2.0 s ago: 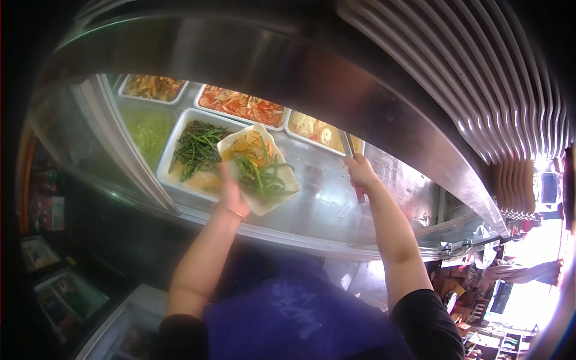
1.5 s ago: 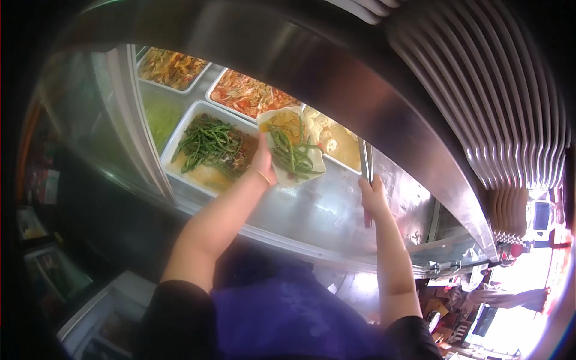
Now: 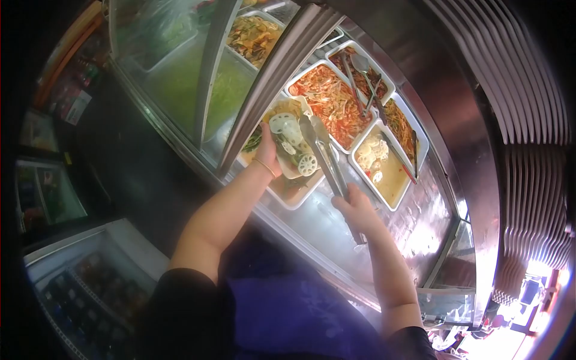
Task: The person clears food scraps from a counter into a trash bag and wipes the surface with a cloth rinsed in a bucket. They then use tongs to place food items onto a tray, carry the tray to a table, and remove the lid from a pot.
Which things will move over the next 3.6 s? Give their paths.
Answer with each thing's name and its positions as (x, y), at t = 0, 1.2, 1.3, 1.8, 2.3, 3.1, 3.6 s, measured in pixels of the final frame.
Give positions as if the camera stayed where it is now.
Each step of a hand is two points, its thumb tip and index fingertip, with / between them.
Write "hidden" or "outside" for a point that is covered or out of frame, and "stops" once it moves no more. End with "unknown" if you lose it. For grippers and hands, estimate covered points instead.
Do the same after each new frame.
cream rectangular serving tray: (293, 138) (295, 135) (295, 136) (297, 139) (301, 155) (219, 250) (123, 274)
metal serving tongs: (331, 171) (339, 187) (330, 190) (340, 196) (353, 197) (287, 174) hidden
lotus root slices: (293, 139) (292, 131) (292, 131) (298, 134) (301, 155) (223, 257) (122, 288)
sliding glass display case door: (198, 76) (198, 76) (198, 76) (198, 76) (198, 76) (198, 76) (170, 86)
left hand: (263, 121)/(294, 122) (256, 117)/(291, 115) (255, 120)/(290, 117) (260, 124)/(296, 122) (267, 137)/(302, 136) (182, 260)/(207, 237) (97, 282)/(106, 256)
right hand: (335, 200)/(345, 198) (359, 223)/(370, 210) (355, 225)/(366, 211) (353, 227)/(355, 227) (358, 224)/(365, 224) (309, 184)/(324, 149) (223, 162)/(226, 161)

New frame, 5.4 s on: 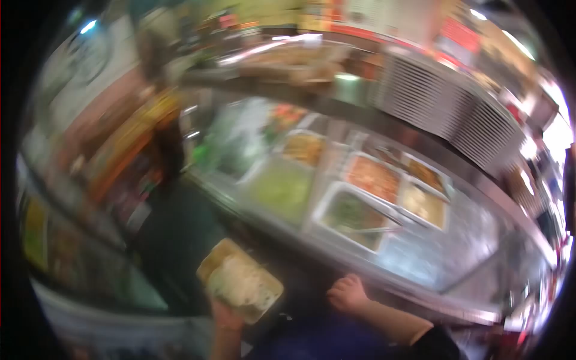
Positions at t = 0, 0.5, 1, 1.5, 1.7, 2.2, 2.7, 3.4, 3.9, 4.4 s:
cream rectangular serving tray: (239, 281) (154, 239) (118, 182) (133, 132) (146, 111) (179, 82) (219, 58) (249, 47) (269, 41) (284, 38)
lotus root slices: (241, 282) (154, 241) (119, 183) (133, 132) (146, 112) (179, 82) (218, 59) (249, 47) (269, 41) (284, 38)
left hand: (207, 281)/(228, 266) (133, 250)/(147, 234) (105, 187)/(114, 181) (123, 132)/(133, 128) (137, 109)/(147, 110) (172, 79)/(180, 80) (214, 55)/(221, 58) (243, 46)/(250, 46) (264, 40)/(270, 41) (280, 37)/(283, 39)
right hand: (331, 301)/(328, 296) (234, 240)/(234, 238) (149, 169)/(150, 169) (182, 162)/(187, 164) (192, 153)/(195, 155) (192, 93)/(194, 95) (230, 110)/(231, 114) (262, 50)/(262, 51) (273, 41)/(273, 43) (285, 39)/(285, 40)

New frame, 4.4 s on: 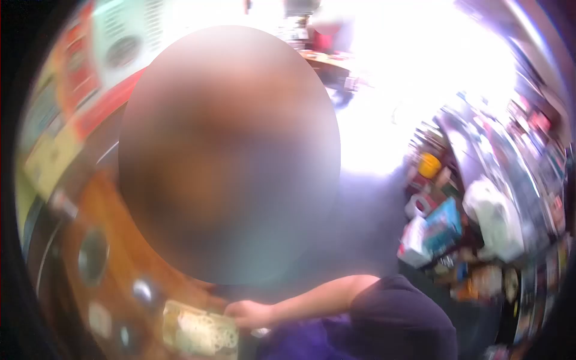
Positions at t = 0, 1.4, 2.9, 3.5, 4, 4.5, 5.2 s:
cream rectangular serving tray: (201, 331) (121, 252) hidden hidden hidden hidden hidden
lotus root slices: (205, 332) (121, 252) hidden hidden hidden hidden hidden
left hand: (182, 350)/(189, 331) (119, 343)/(120, 325) (142, 126)/(108, 112) (384, 57)/(379, 44) (417, 60)/(423, 61) (411, 68)/(412, 69) (405, 83)/(405, 84)
right hand: (231, 325)/(228, 322) (136, 255)/(135, 253) (341, 253)/(341, 253) (406, 242)/(404, 243) (407, 191)/(407, 194) (429, 170)/(429, 170) (422, 125)/(422, 127)

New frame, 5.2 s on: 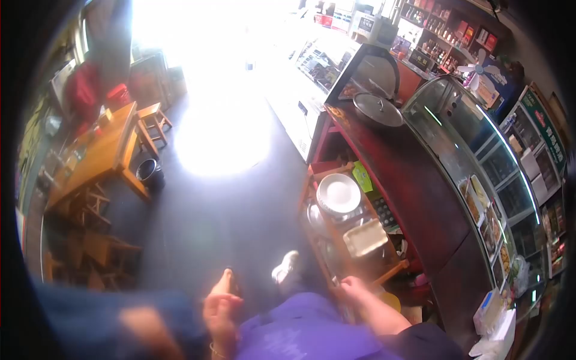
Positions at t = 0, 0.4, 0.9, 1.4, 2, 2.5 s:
round metal pot lid: (378, 110) (378, 110) (378, 110) (404, 135) (397, 180) (397, 154)
left hand: (222, 298)/(228, 297) (245, 134)/(248, 134) (311, 99)/(313, 103) (359, 96)/(362, 100) (354, 110)/(355, 111) (351, 103)/(351, 107)
right hand: (341, 284)/(343, 282) (360, 150)/(361, 148) (381, 104)/(387, 103) (414, 130)/(416, 132) (407, 181)/(410, 183) (389, 156)/(395, 157)

